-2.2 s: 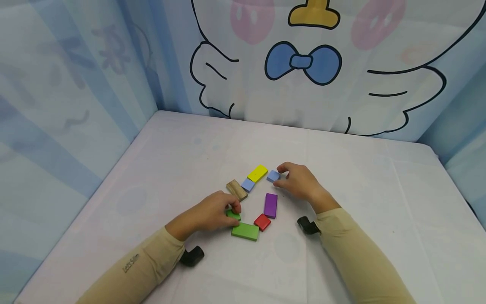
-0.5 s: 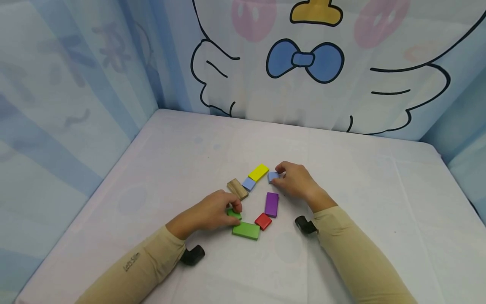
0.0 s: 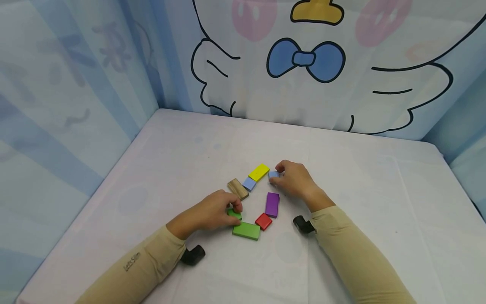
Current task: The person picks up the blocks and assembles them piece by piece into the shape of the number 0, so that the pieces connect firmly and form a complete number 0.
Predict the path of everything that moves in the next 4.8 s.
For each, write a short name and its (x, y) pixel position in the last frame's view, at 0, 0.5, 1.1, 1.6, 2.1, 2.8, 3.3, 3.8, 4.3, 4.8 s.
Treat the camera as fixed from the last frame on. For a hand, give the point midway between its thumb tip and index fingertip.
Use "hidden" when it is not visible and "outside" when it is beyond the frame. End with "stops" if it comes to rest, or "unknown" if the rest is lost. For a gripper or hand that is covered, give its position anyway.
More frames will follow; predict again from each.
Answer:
small light blue square block: (274, 176) (275, 177) (275, 180) (274, 182) (273, 183) stops

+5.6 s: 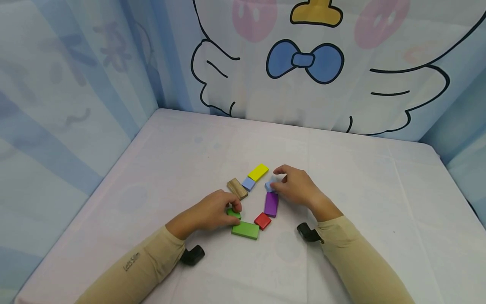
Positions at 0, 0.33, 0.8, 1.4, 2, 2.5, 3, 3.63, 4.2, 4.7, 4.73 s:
left hand: (241, 217) (241, 217) (241, 217) (242, 217) (242, 217) (242, 217) (238, 204) (238, 189) stops
right hand: (274, 179) (273, 184) (270, 196) (266, 209) stops

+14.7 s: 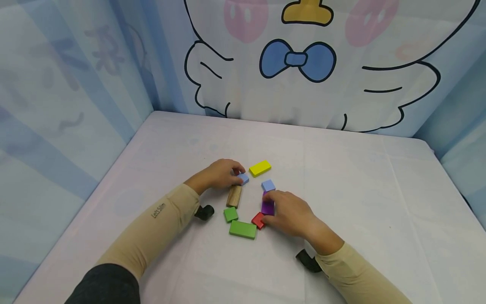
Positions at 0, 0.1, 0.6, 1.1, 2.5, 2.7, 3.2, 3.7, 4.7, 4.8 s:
left hand: (245, 177) (245, 177) (245, 176) (245, 177) (251, 165) (255, 164) (260, 164) (261, 167) (258, 165) (258, 164)

